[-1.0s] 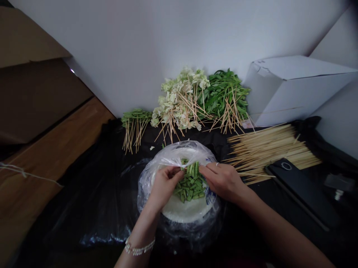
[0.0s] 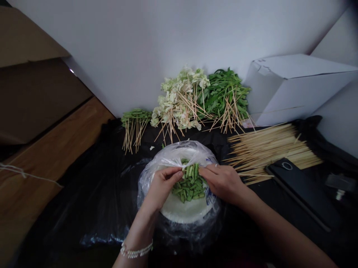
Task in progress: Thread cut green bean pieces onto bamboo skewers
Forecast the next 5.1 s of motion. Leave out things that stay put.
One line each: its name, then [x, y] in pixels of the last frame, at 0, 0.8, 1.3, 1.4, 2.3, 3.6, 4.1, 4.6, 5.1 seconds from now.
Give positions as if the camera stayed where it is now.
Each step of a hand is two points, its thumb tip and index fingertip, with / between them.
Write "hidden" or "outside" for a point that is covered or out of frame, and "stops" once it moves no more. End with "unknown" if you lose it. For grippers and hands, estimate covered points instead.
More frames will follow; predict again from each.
bamboo skewer with green beans: [199, 171] [197, 173] [182, 173] [170, 165] [108, 115] hidden hidden hidden hidden
bamboo skewer: hidden hidden hidden hidden hidden hidden hidden [233, 145] [203, 166]
green bean piece: [184, 173] [184, 176] [163, 169] [147, 157] [77, 79] hidden hidden hidden hidden
left hand: [185, 174]/[185, 172] [186, 180]/[186, 172] [167, 177]/[166, 169] [150, 164]/[148, 159] [128, 132]/[130, 125] unknown
right hand: [205, 174]/[199, 173] [206, 176]/[200, 179] [204, 177]/[194, 174] [205, 177]/[194, 173] [200, 177]/[198, 171] [235, 148]/[233, 149] [237, 156]/[233, 157] [231, 147]/[226, 146] [213, 170]/[202, 166]

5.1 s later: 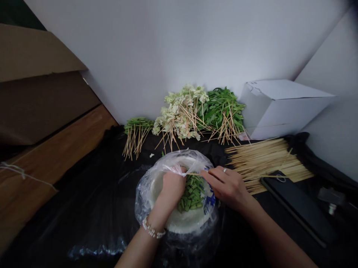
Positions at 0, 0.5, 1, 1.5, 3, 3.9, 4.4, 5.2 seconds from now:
bamboo skewer: [201, 174] [200, 175] [199, 175] [197, 180] [197, 179] [199, 175] [199, 177] [197, 180]
green bean piece: hidden hidden [184, 185] [179, 181] [193, 179] [194, 175] [195, 176] [193, 180]
left hand: [185, 173]/[185, 177] [184, 180]/[186, 177] [184, 186]/[188, 185] [181, 181]/[181, 179] [187, 181]/[187, 175] [189, 188]/[194, 184] [187, 187]/[195, 183] [186, 181]/[183, 177]
right hand: [211, 178]/[201, 174] [207, 178]/[199, 174] [207, 178]/[200, 174] [207, 183]/[199, 179] stops

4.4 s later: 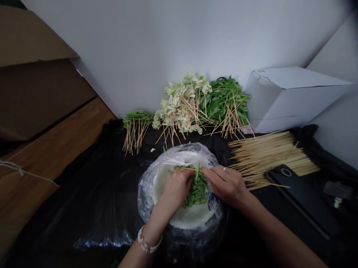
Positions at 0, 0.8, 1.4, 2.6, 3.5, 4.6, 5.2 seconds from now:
green bean piece: [197, 171] [196, 175] [196, 175] [195, 178] [196, 177] [198, 177] [198, 174]
green bean piece: hidden [183, 174] [182, 173] [186, 178] [187, 175] [191, 173] [195, 173]
left hand: [189, 181]/[197, 178] [188, 177]/[185, 172] [187, 176]/[183, 172] [189, 178]/[188, 175] [188, 176]/[185, 174] [195, 178]/[190, 176] [177, 172]/[182, 170]
right hand: [209, 176]/[201, 169] [209, 179]/[200, 173] [208, 178]/[199, 173] [207, 181]/[200, 177] [207, 181]/[200, 176] [207, 182]/[199, 177] [206, 178]/[201, 173]

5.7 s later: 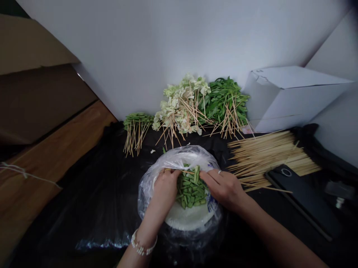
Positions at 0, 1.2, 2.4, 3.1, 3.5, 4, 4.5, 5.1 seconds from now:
green bean piece: hidden [184, 178] [183, 177] [194, 173] stops
left hand: [172, 178]/[181, 173] [187, 178]/[187, 176] [185, 175]/[183, 174] [195, 182]/[194, 175] [181, 188]/[193, 180] [182, 193]/[191, 197] [182, 201]/[191, 191] [186, 196]/[193, 195]

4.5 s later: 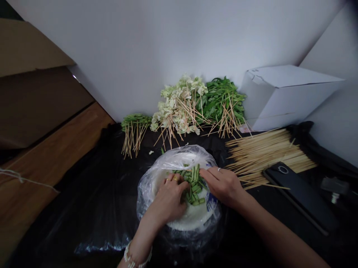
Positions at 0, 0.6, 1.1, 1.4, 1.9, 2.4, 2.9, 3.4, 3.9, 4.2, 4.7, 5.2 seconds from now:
green bean piece: hidden hidden hidden [179, 186] [181, 176] [181, 176] [181, 176] [181, 175] [181, 175] [185, 174] [189, 174] [190, 172]
left hand: [181, 201]/[190, 191] [185, 196]/[192, 195] [190, 186]/[192, 176] [188, 184]/[189, 180] [183, 176]/[180, 172] [180, 174]/[174, 173] [178, 172]/[173, 173] [179, 172]/[172, 171] [179, 173]/[172, 172] [185, 174]/[177, 172] [188, 177]/[191, 175] [189, 181]/[195, 185]

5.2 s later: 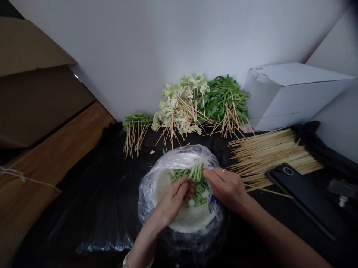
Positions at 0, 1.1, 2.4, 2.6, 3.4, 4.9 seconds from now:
bamboo skewer: [202, 173] [202, 173] [201, 176] [200, 176] [202, 174] [198, 180]
green bean piece: [201, 172] [200, 173] [200, 176] [199, 177] [200, 174] [197, 181]
green bean piece: [199, 172] [198, 173] [197, 176] [197, 177] [198, 174] [195, 181]
green bean piece: [196, 173] [195, 174] [194, 177] [194, 177] [195, 175] [192, 182]
green bean piece: [192, 173] [191, 175] [191, 177] [191, 178] [191, 175] [188, 182]
left hand: [191, 182]/[198, 186] [186, 183]/[186, 194] unknown
right hand: [210, 175]/[203, 173] [209, 177]/[202, 176] [206, 179]/[201, 178] [205, 179]/[200, 178] [206, 176]/[201, 176] [204, 184]/[198, 183]

